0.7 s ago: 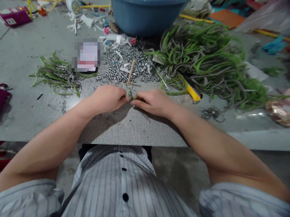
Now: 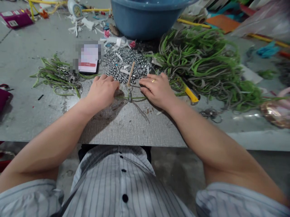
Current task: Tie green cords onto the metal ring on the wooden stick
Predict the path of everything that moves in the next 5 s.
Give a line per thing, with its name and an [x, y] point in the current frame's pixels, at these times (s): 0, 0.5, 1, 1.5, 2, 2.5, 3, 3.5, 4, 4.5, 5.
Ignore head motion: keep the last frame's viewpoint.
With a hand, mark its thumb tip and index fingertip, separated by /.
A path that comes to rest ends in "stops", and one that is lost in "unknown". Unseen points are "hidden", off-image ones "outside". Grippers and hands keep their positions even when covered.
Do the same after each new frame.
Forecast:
green cord: [132, 99] [132, 99] [132, 99] [132, 99] [134, 99] [135, 97] [137, 92] [138, 92] [136, 94] [133, 97] [134, 96]
gray cord: [132, 87] [133, 86] [129, 92] [133, 87] [130, 89] [130, 89] [130, 89] [130, 89] [130, 89] [130, 89] hidden
left hand: [110, 90]/[116, 91] [119, 89]/[124, 91] [123, 102]/[124, 107] [121, 100]/[123, 106] [112, 85]/[117, 89] [121, 90]/[121, 95] [137, 100]/[130, 102] [135, 97]/[128, 104] [132, 96]/[128, 104] [121, 106]/[114, 106] [136, 97]/[126, 100]
right hand: [141, 87]/[136, 85] [143, 86]/[138, 86] [131, 101]/[126, 97] [141, 88]/[136, 89] [149, 98]/[147, 94] [150, 100]/[153, 102] [135, 91]/[142, 93] [135, 88]/[141, 92] [137, 96]/[129, 96] [137, 95]/[133, 98] [136, 97]/[132, 100]

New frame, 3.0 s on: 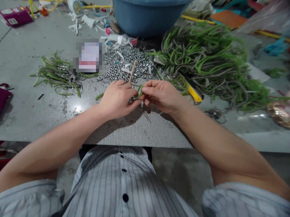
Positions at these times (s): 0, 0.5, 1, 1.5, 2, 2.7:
green cord: [139, 92] [140, 91] [138, 94] [135, 97] [136, 96] [138, 95]
left hand: [138, 100]/[131, 101] [137, 97]/[129, 104] [133, 96]/[130, 103] [123, 106]/[115, 106] [137, 97]/[127, 100] [138, 93]/[130, 104]
right hand: [136, 91]/[144, 92] [137, 88]/[143, 91] [139, 96]/[130, 95] [138, 95]/[135, 98] stops

